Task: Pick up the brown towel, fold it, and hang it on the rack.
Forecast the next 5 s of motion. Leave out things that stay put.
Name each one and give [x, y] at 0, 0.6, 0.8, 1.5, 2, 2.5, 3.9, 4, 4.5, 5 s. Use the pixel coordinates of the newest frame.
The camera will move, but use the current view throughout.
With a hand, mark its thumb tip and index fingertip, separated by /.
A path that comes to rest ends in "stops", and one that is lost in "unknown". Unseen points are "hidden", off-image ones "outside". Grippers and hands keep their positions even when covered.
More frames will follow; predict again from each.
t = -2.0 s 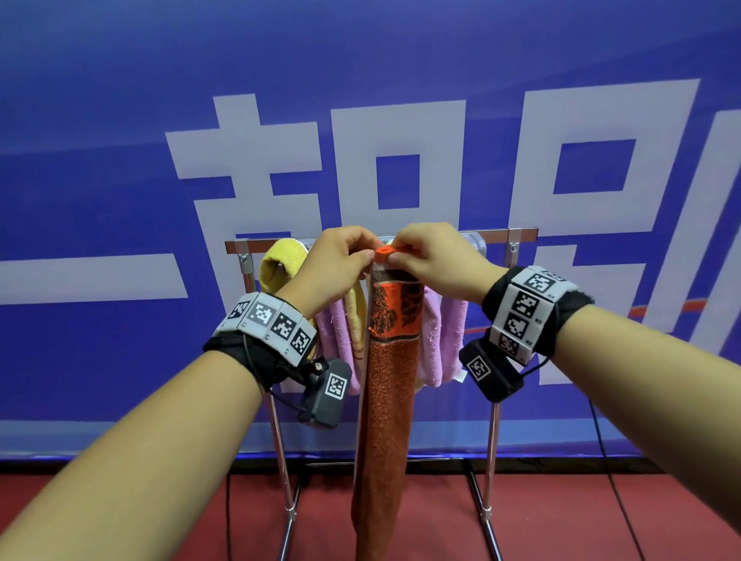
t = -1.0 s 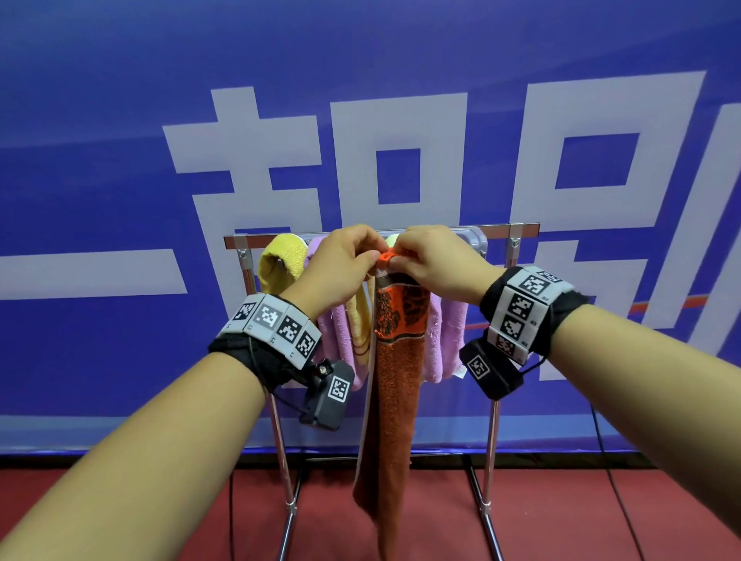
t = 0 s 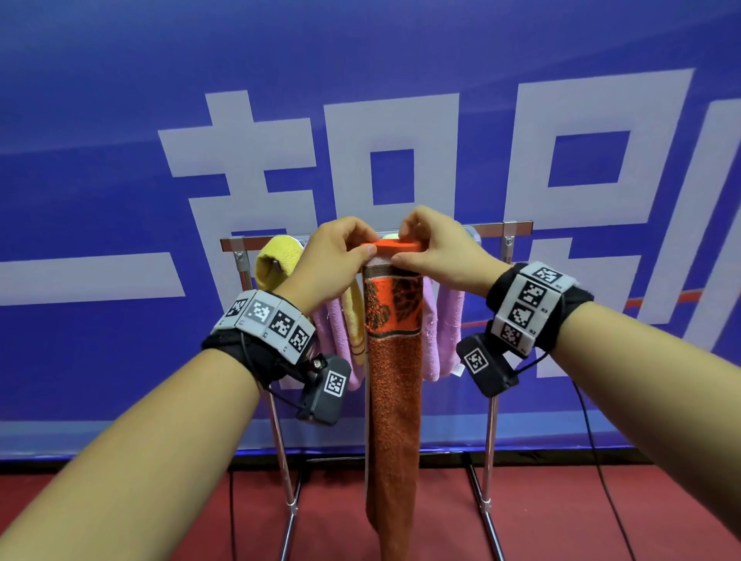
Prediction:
orange-brown patterned towel: [394, 387] [395, 374] [398, 358] [387, 327] [440, 326] [484, 341] [518, 317] [520, 311] [552, 316] [522, 291]
left hand: [372, 247]/[378, 241] [381, 230]/[381, 234] [372, 200]/[369, 206] [359, 151]/[358, 153] [320, 292]/[312, 295] [469, 289]/[454, 274] [434, 296]/[453, 289] [436, 291]/[452, 281] [474, 283]/[481, 283] [479, 268]/[477, 260]
right hand: [393, 259]/[403, 243] [392, 265]/[391, 238] [392, 269]/[389, 265] [380, 334]/[378, 319] [444, 293]/[430, 287] [463, 287]/[463, 273] [543, 292]/[505, 253] [536, 297]/[500, 251] [549, 270]/[535, 269] [526, 246]/[518, 243]

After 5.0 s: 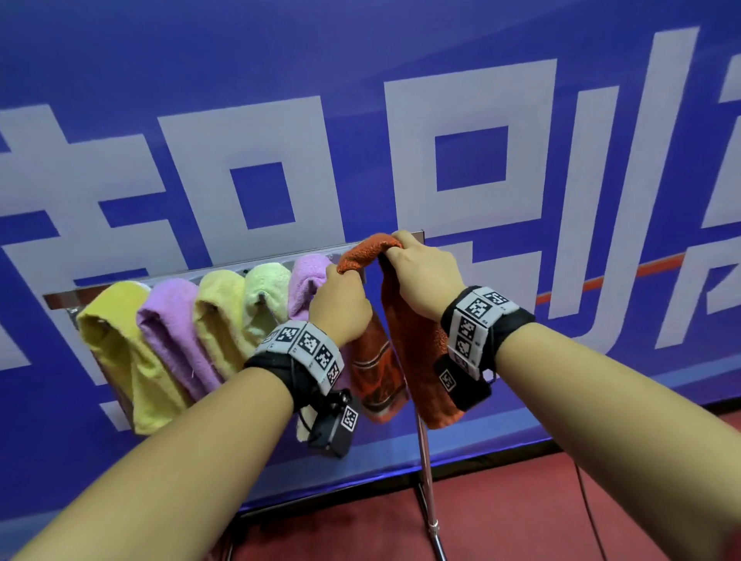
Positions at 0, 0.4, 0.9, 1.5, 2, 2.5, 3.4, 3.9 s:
orange-brown patterned towel: [405, 318] [397, 328] [397, 328] [386, 326] [384, 325] [376, 319] [372, 302] [370, 305]
left hand: [355, 298]/[355, 286] [354, 297]/[353, 285] [353, 291]/[349, 282] [354, 298]/[349, 285] [348, 272]/[338, 255] [333, 261]/[334, 257] [349, 279]/[350, 256] [337, 273]/[345, 255]
right hand: [402, 267]/[395, 264] [396, 272]/[388, 273] [394, 272]/[386, 270] [386, 274]/[380, 273] [389, 277]/[382, 276] [384, 268]/[380, 270] [339, 315]/[344, 306] [344, 331]/[348, 320]

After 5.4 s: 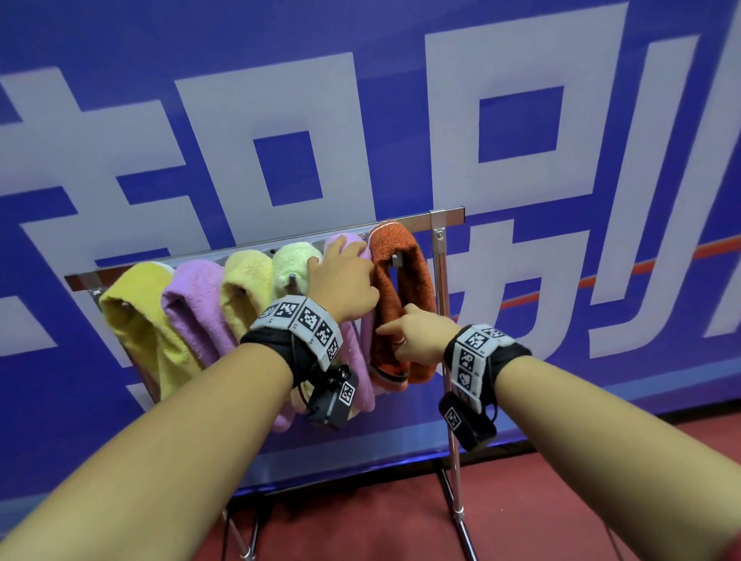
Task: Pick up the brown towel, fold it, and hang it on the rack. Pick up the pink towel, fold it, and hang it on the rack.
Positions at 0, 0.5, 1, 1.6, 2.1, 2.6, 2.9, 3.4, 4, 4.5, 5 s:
orange-brown patterned towel: [403, 298] [415, 292] [402, 307] [383, 389] stops
left hand: [370, 290]/[373, 277] [369, 294]/[375, 281] [364, 313]/[378, 299] [331, 443]/[344, 428] outside outside outside outside outside outside outside
right hand: [401, 348]/[376, 330] [416, 348]/[417, 336] [404, 348]/[386, 334] [383, 450]/[370, 426] outside outside outside outside outside outside outside

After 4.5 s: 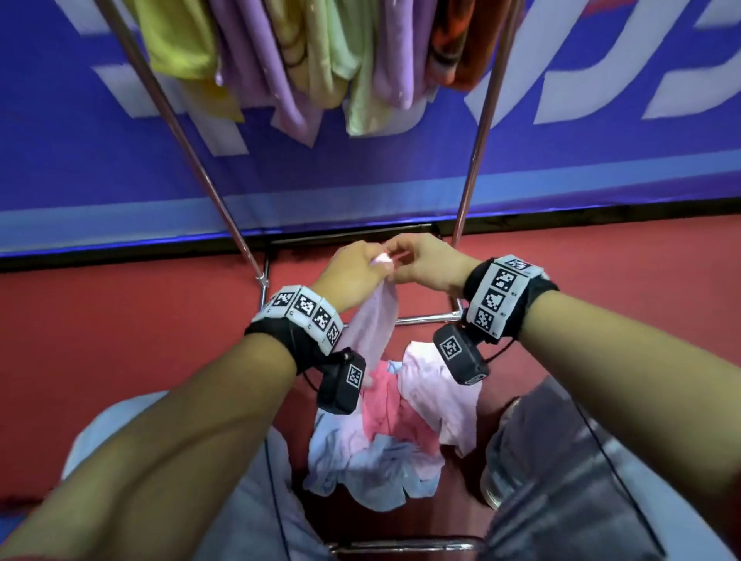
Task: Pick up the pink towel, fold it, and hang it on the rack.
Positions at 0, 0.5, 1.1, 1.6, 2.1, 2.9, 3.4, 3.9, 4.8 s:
light pink towel: [370, 322] [388, 320] [388, 275] [362, 303] [396, 289] [375, 274] [407, 256] [410, 254] [362, 287]
left hand: [387, 267]/[382, 275] [382, 238]/[357, 248] [347, 202]/[334, 209] [364, 185]/[346, 194] [361, 205]/[360, 193] [381, 229]/[369, 239] [318, 252]/[314, 266] [257, 204]/[267, 208] [311, 164]/[323, 173]
right hand: [391, 281]/[381, 261] [398, 220]/[407, 216] [440, 208]/[412, 171] [363, 188]/[367, 200] [414, 174]/[398, 170] [407, 110]/[382, 124] [480, 71]/[450, 87] [564, 67]/[543, 103] [452, 163]/[425, 160]

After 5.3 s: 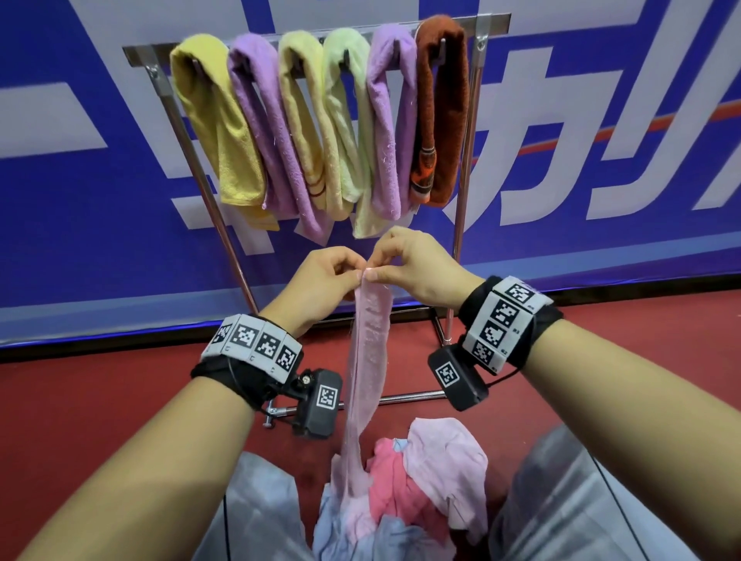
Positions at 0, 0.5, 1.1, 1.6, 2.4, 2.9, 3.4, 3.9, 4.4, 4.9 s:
light pink towel: [366, 370] [390, 375] [380, 376] [369, 372] [350, 336] [371, 334] [379, 331] [372, 329] [377, 338] [370, 349]
left hand: [364, 274]/[368, 274] [361, 272]/[373, 263] [369, 290]/[377, 261] [340, 260]/[351, 249] [302, 247]/[316, 247] [298, 240]/[310, 238] [305, 242]/[312, 236] [304, 239]/[311, 227] [305, 254]/[332, 255] [303, 256]/[333, 254]
right hand: [364, 274]/[369, 274] [368, 277]/[376, 279] [366, 279]/[374, 279] [366, 295]/[377, 292] [409, 269]/[418, 275] [410, 243]/[423, 250] [410, 213]/[412, 220] [417, 218]/[420, 227] [422, 232]/[418, 224] [443, 259]/[402, 271]

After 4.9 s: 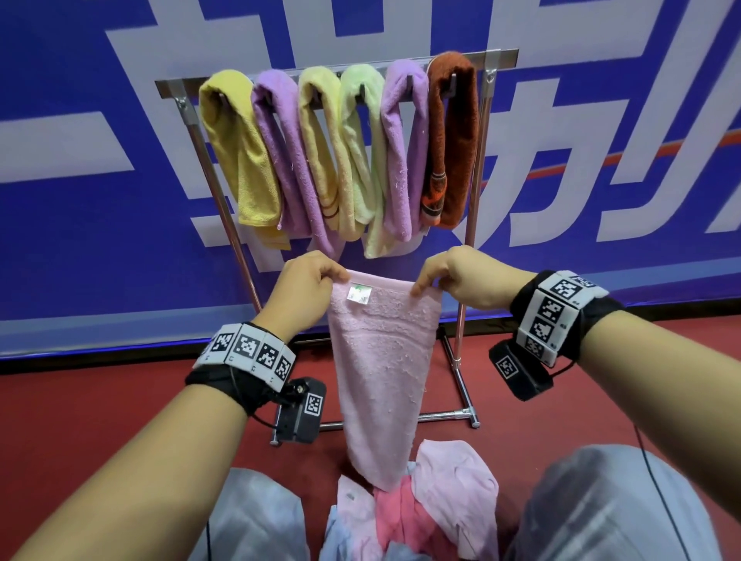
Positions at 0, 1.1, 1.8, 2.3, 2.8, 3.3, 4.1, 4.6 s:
light pink towel: [381, 370] [385, 375] [393, 379] [397, 377] [383, 372] [372, 315] [298, 195] [297, 200]
left hand: [318, 278]/[347, 276] [347, 276]/[377, 272] [376, 275]/[374, 263] [385, 290]/[382, 267] [363, 270]/[373, 255] [342, 175]/[352, 154] [240, 8]/outside [247, 59]/[263, 33]
right hand: [453, 282]/[414, 294] [382, 289]/[385, 285] [372, 277]/[384, 274] [376, 279]/[390, 274] [395, 278]/[395, 265] [377, 190]/[386, 186] [292, 17]/[294, 5] [280, 38]/[275, 4]

